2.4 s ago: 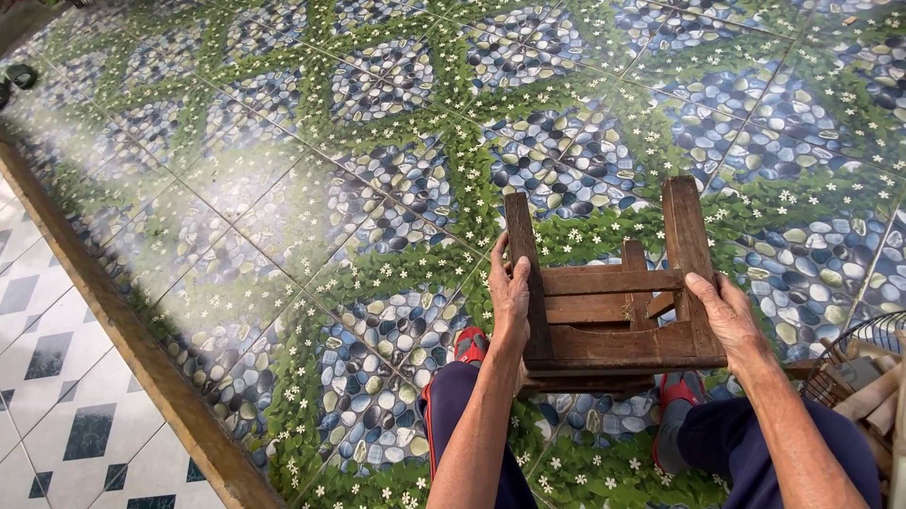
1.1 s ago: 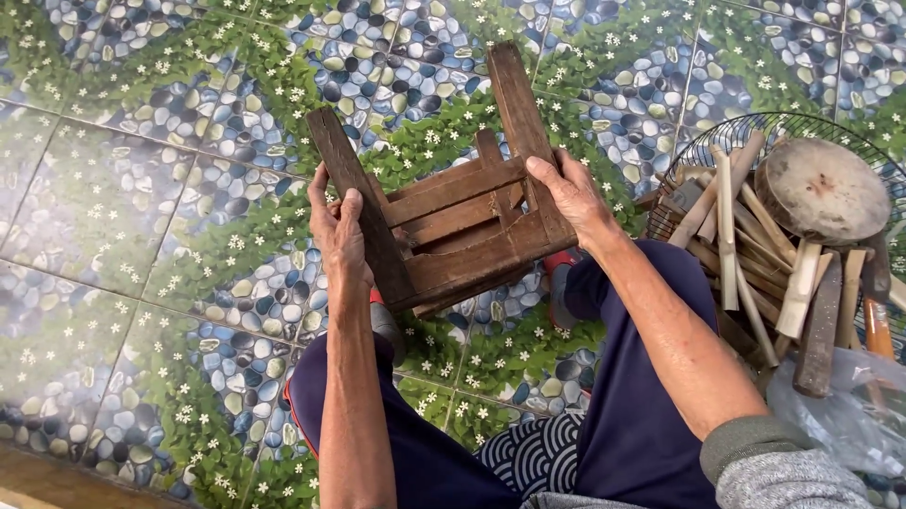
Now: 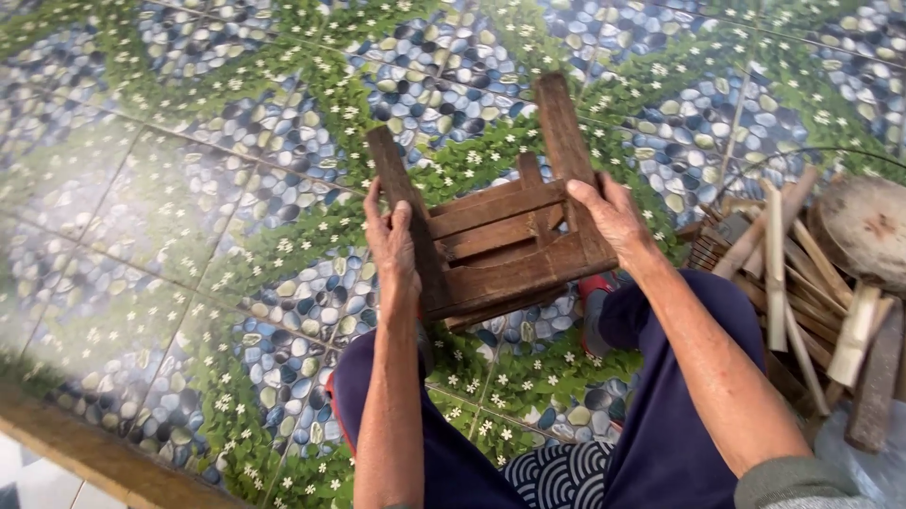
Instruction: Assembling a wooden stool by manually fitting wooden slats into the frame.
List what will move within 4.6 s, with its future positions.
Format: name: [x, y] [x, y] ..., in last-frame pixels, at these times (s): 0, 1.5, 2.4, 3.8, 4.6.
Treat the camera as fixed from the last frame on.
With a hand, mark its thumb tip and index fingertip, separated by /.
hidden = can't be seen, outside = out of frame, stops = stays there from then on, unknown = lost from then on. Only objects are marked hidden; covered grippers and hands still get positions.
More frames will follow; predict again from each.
left hand: [403, 205]/[373, 180] [402, 199]/[382, 174] [405, 199]/[376, 175] [403, 223]/[395, 208] [263, 221]/[249, 211]
right hand: [558, 186]/[563, 183] [580, 179]/[578, 178] [570, 183]/[575, 182] [577, 179]/[578, 172] [567, 177]/[570, 181]

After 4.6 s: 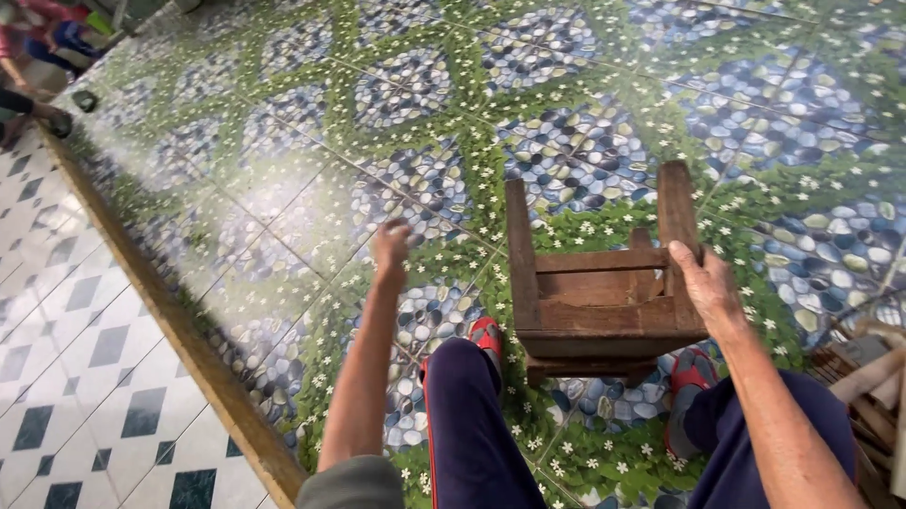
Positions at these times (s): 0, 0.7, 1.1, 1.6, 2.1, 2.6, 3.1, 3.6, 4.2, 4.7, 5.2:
left hand: [408, 229]/[399, 220] [324, 204]/[312, 188] [319, 208]/[307, 197] [307, 215]/[291, 211] [286, 217]/[261, 225] [265, 212]/[230, 226] [241, 212]/[208, 226] [205, 220]/[183, 230] [153, 198]/[152, 209] [99, 176]/[142, 181] [48, 175]/[89, 180]

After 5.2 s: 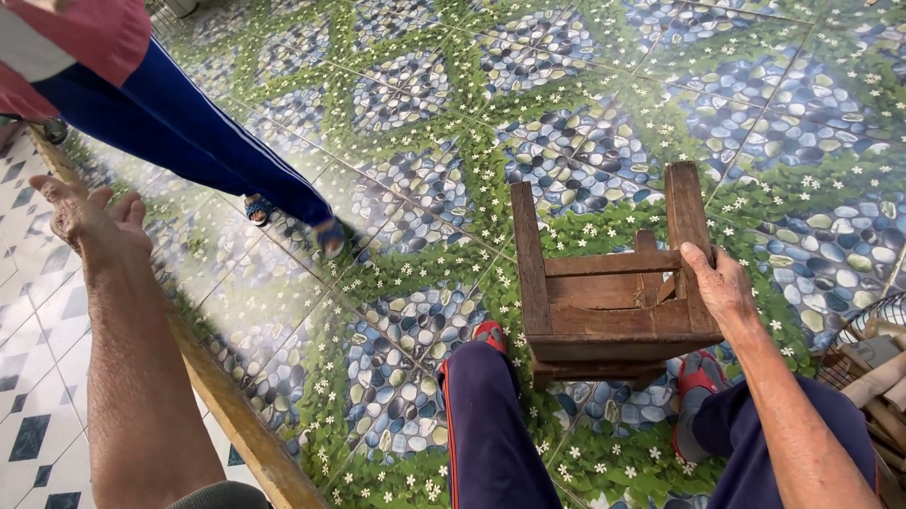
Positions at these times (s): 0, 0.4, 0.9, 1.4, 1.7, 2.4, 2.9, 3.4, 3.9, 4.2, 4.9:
dark wooden stool: [612, 290] [607, 295] [602, 285] [602, 285] [602, 285] [602, 285] [602, 285] [595, 283] [596, 281] [594, 282] [609, 277]
long wooden slat: hidden [143, 211] [539, 272] [568, 268] [565, 280] [541, 275] [539, 261] [516, 226] [515, 237] [517, 237] [546, 260]
shorter wooden slat: hidden hidden [544, 258] [577, 256] [612, 255] [602, 263] [583, 274] [642, 240] [642, 236] [636, 237] [604, 255]
left hand: [35, 187]/[79, 191] [78, 157]/[113, 154] [539, 244]/[538, 230] [584, 275]/[575, 244] [564, 269]/[563, 252] [529, 266]/[525, 249] [532, 265]/[537, 250] [513, 240]/[507, 233] [515, 237]/[501, 226] [532, 243]/[501, 224] [532, 264]/[558, 253]
right hand: [688, 248]/[689, 252] [682, 248]/[686, 265] [649, 273]/[652, 250] [591, 293]/[599, 264] [618, 284]/[626, 266] [593, 319]/[606, 286] [577, 320]/[581, 304] [624, 275]/[625, 261] [636, 271]/[647, 262] [632, 272]/[649, 263] [606, 290]/[608, 282]

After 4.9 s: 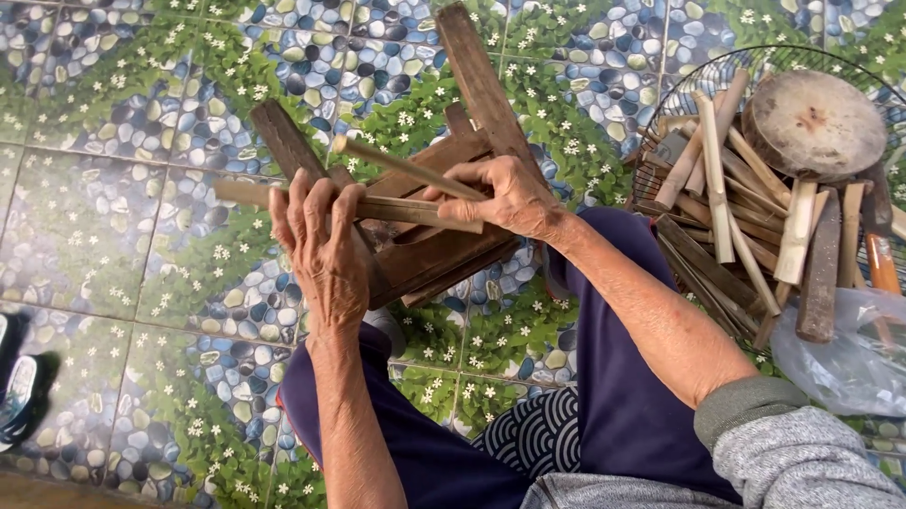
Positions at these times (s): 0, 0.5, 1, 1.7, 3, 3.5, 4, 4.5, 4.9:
long wooden slat: [348, 205] [286, 145] [297, 152] [291, 158] [294, 159] [302, 156] [305, 156] [312, 170] [315, 174]
shorter wooden slat: [413, 170] [340, 151] [314, 175] [306, 197] [443, 251] [442, 236] [438, 225] [464, 216] [477, 211]
left hand: [338, 215]/[360, 190] [305, 194]/[250, 172] [312, 209]/[283, 178] [329, 201]/[287, 172] [342, 182]/[271, 157] [342, 208]/[279, 161] [347, 215]/[287, 171] [349, 207]/[292, 168] [351, 205]/[292, 170]
right hand: [432, 213]/[432, 200] [357, 211]/[364, 207] [330, 223]/[340, 196] [345, 231]/[327, 190] [473, 229]/[454, 224] [464, 239]/[448, 219] [462, 227]/[442, 207] [497, 208]/[493, 193] [512, 203]/[501, 191]

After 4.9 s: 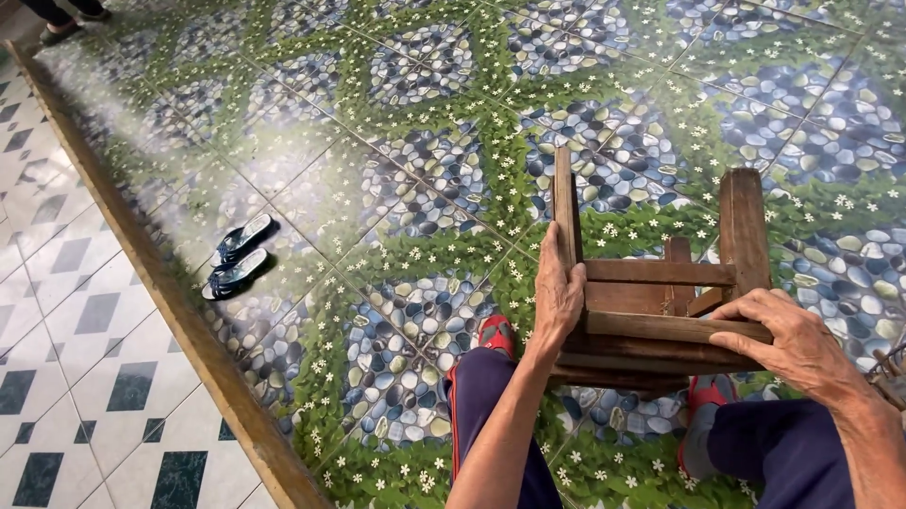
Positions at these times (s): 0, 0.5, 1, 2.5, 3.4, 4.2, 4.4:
dark wooden stool: [654, 300] [656, 301] [653, 301] [634, 299] [648, 292] [646, 292] [661, 292]
shorter wooden slat: [677, 329] [679, 327] [683, 325] hidden [652, 317] [643, 313] [659, 311]
left hand: [577, 268]/[551, 223] [578, 264]/[551, 222] [578, 263]/[552, 221] [587, 248]/[559, 211] [582, 251]/[555, 205] [572, 254]/[548, 215] [581, 253]/[556, 212]

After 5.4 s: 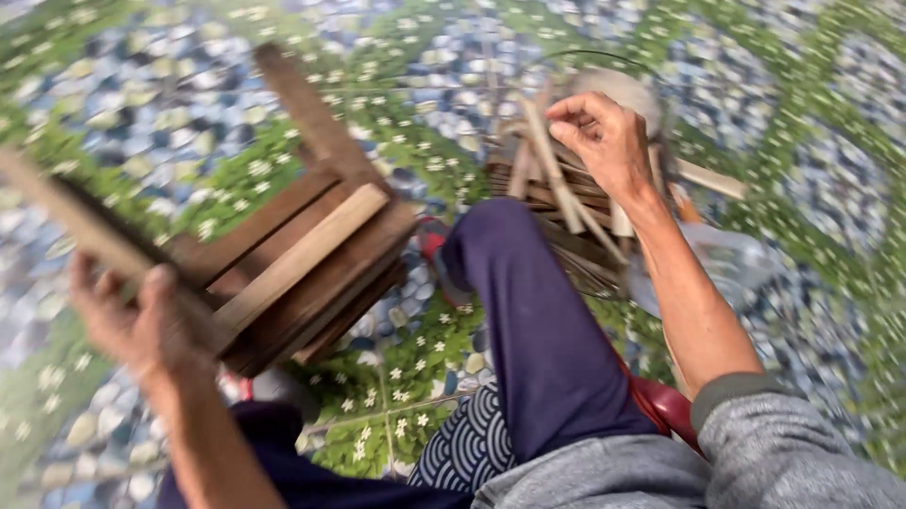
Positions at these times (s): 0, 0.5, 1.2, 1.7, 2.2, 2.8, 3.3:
dark wooden stool: [276, 254] [281, 254] [282, 249] [281, 251] [284, 247] [286, 245] [293, 246]
long wooden slat: [106, 243] [131, 256] [113, 256] [119, 258] [125, 257] [144, 270] [144, 257]
shorter wooden slat: [300, 262] [300, 262] [309, 259] [323, 257] [330, 260] [339, 265] [344, 263]
left hand: [163, 272]/[91, 249] [170, 276]/[102, 250] [171, 257]/[70, 248] [185, 284]/[72, 253] [186, 286]/[83, 258] [204, 295]/[100, 266] [205, 289]/[105, 268]
right hand: [555, 127]/[550, 118] [559, 205]/[577, 191] [339, 253]/[316, 229] [310, 283]/[293, 262] [312, 290]/[294, 269] [320, 297]/[304, 277] [329, 293]/[302, 272]

